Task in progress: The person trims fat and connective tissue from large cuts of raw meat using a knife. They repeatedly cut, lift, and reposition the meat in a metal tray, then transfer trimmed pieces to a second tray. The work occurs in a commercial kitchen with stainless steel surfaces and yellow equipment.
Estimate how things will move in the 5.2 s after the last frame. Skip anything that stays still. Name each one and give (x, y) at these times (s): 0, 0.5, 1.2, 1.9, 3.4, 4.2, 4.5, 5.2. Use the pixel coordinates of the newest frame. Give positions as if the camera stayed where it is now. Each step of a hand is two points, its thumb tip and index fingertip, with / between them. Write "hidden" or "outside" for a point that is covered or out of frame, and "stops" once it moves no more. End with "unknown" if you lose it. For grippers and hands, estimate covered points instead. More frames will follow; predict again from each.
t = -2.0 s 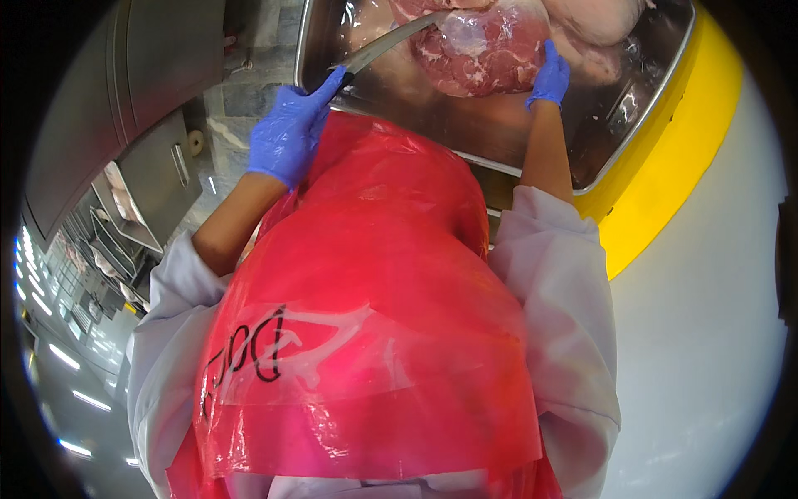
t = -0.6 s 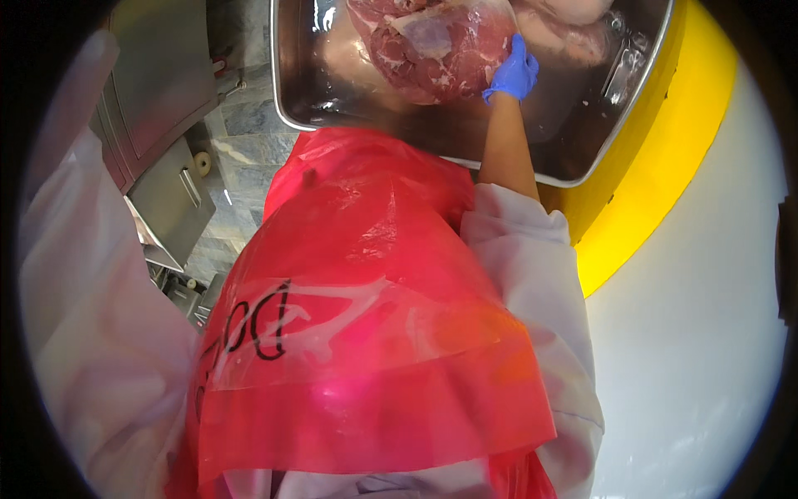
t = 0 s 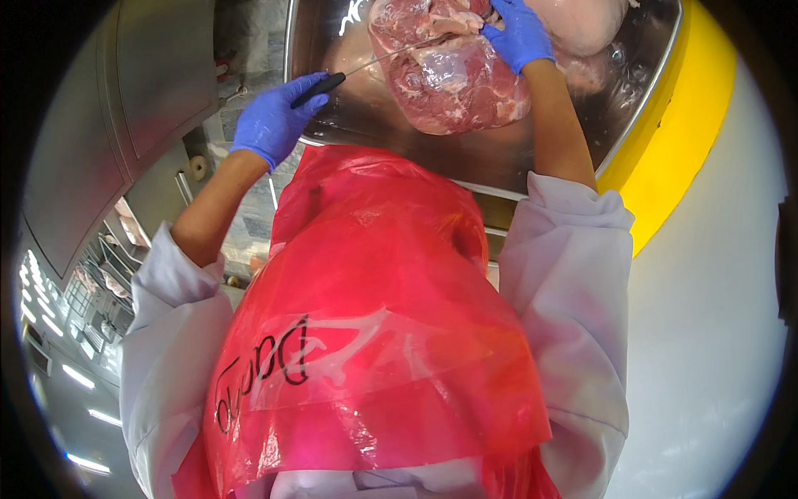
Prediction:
long knife with black handle: (359, 69) (389, 87) (381, 82) (320, 60) (326, 46) (373, 41) (349, 31) (286, 18)
large red cut of raw meat: (449, 57) (444, 58) (448, 55) (420, 30) (394, 20) outside outside outside
left hand: (322, 98)/(319, 76) (356, 127)/(351, 113) (347, 123)/(350, 89) (297, 119)/(292, 80) (332, 96)/(319, 67) (374, 108)/(360, 72) (330, 97)/(329, 51) (241, 127)/(241, 57)
right hand: (492, 19)/(497, 2) (487, 11)/(489, 9) (531, 66)/(527, 62) (496, 72)/(486, 77) (445, 38)/(435, 42) (477, 24)/(466, 28) (480, 21)/(443, 26) (455, 15)/(484, 47)

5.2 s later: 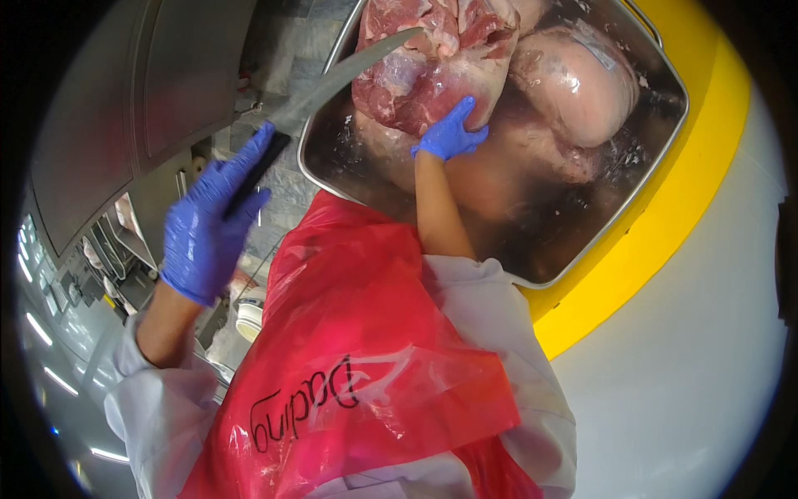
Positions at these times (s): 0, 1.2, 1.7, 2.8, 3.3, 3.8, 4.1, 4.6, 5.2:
long knife with black handle: (314, 97) (318, 25) (346, 50) (363, 54) (351, 27) (305, 78) (317, 78) (320, 48) (356, 33)
large red cut of raw meat: (435, 57) (432, 73) (453, 98) (455, 96) (453, 99) (461, 93) (462, 89) (464, 88) (468, 85)
left hand: (258, 194)/(269, 130) (241, 44)/(289, 31) (283, 70)/(314, 56) (275, 74)/(336, 60) (304, 32)/(324, 4) (260, 114)/(256, 89) (271, 124)/(265, 100) (266, 101)/(261, 74) (276, 58)/(283, 20)
right hand: (466, 99)/(487, 131) (523, 66)/(545, 95) (544, 99)/(539, 120) (547, 105)/(544, 119) (545, 109)/(556, 121) (476, 84)/(474, 69) (471, 94)/(470, 83) (461, 65)/(470, 54) (465, 79)/(469, 74)

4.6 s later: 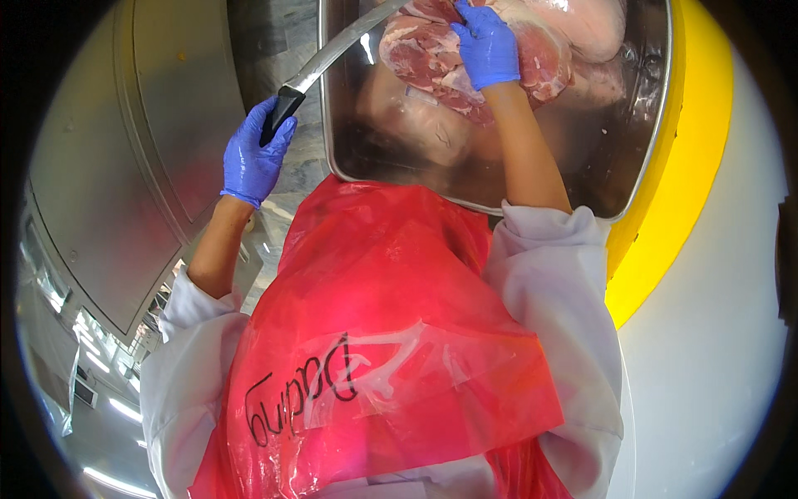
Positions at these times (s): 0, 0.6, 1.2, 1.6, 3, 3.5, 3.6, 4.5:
long knife with black handle: (323, 59) (351, 29) hidden hidden hidden (354, 42) (356, 44) hidden
left hand: (293, 122)/(277, 102) (287, 76)/(277, 43) outside unknown
right hand: (459, 27)/(462, 15) (469, 40)/(470, 34) (463, 48)/(460, 44) (448, 41)/(449, 39) (520, 32)/(542, 24) (522, 36)/(543, 26) (527, 38)/(544, 28) (484, 44)/(472, 23)

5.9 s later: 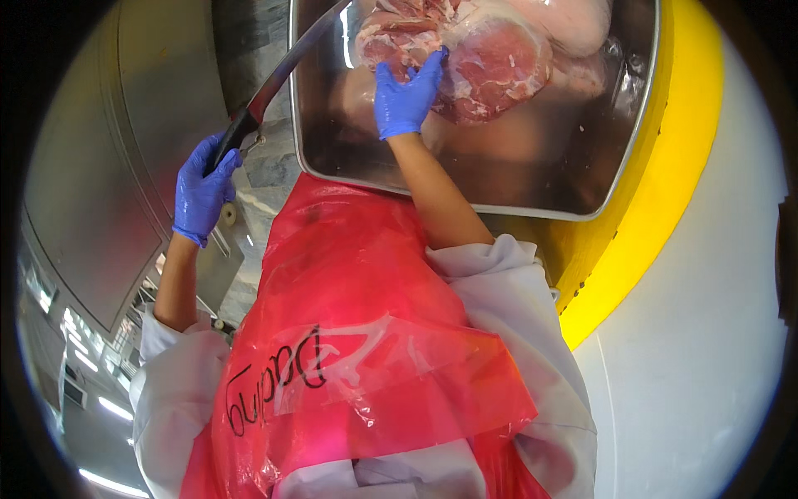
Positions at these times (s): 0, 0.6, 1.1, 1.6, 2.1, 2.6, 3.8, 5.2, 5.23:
long knife with black handle: (277, 80) (393, 149) (415, 138) (443, 117) (472, 106) (483, 102) (478, 89) (456, 69) (457, 69)
large red cut of raw meat: (451, 44) (455, 60) (462, 64) (455, 55) (469, 59) (474, 51) (442, 59) (436, 48) (436, 48)
left hand: (237, 153)/(235, 139) (379, 222)/(374, 185) (417, 198)/(406, 162) (462, 171)/(438, 141) (519, 162)/(481, 132) (534, 166)/(521, 139) (532, 129)/(492, 108) (495, 119)/(465, 88) (494, 123)/(465, 90)
right hand: (384, 67)/(434, 48) outside/(417, 0) outside (495, 27)/outside (487, 30)/outside (494, 27)/outside (474, 26)/outside (484, 15)/outside (483, 14)/outside

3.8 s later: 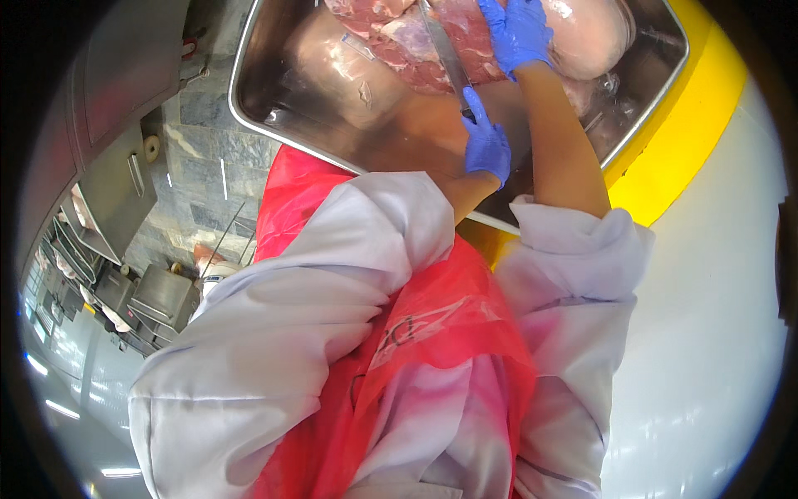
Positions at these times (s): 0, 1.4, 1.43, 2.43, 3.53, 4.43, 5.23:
long knife with black handle: (454, 69) (439, 41) (440, 41) (313, 62) (332, 76) (348, 76) (334, 68)
large red cut of raw meat: (430, 25) (428, 13) (427, 14) (422, 11) (425, 3) stops
left hand: (495, 128)/(462, 92) (459, 105)/(440, 63) (457, 108)/(439, 64) (323, 147)/(299, 96) (320, 149)/(291, 94) (326, 151)/(302, 93) (325, 142)/(294, 86)
right hand: (483, 5)/outside outside outside outside outside outside outside

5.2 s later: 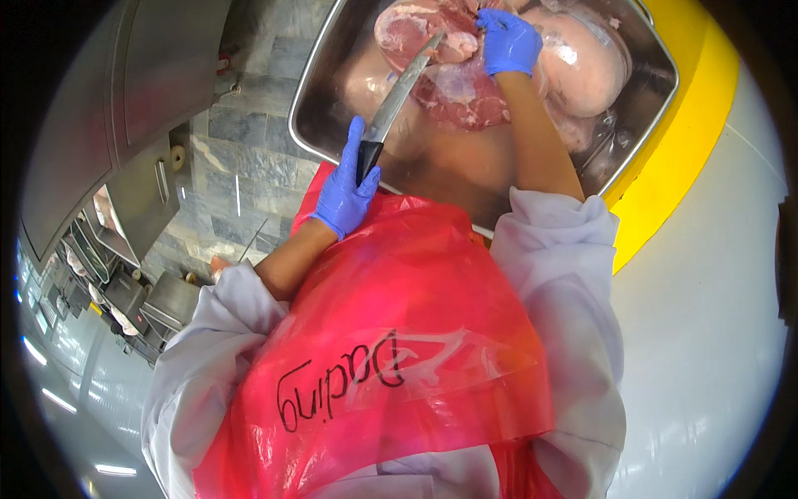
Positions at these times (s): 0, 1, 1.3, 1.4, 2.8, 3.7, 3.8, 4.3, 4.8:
long knife with black handle: (388, 110) (370, 95) (375, 105) (375, 105) hidden (362, 51) (360, 49) (350, 52) (341, 75)
large red cut of raw meat: (461, 52) (470, 60) (470, 60) (470, 60) (469, 63) (464, 69) (465, 66) (466, 67) (461, 58)
left hand: (377, 171)/(355, 121) (331, 155)/(330, 95) (322, 161)/(325, 93) (319, 157)/(324, 95) (573, 9)/outside (323, 89)/(315, 62) (317, 88)/(311, 61) (305, 84)/(299, 68) (302, 113)/(298, 106)
right hand: (487, 22)/(487, 16) (531, 182)/(526, 177) (504, 280)/(518, 273) (500, 280)/(517, 274) (512, 71)/(548, 82) (503, 61)/(540, 68) (503, 62)/(540, 68) (489, 53)/(509, 36) (481, 33)/(482, 35)

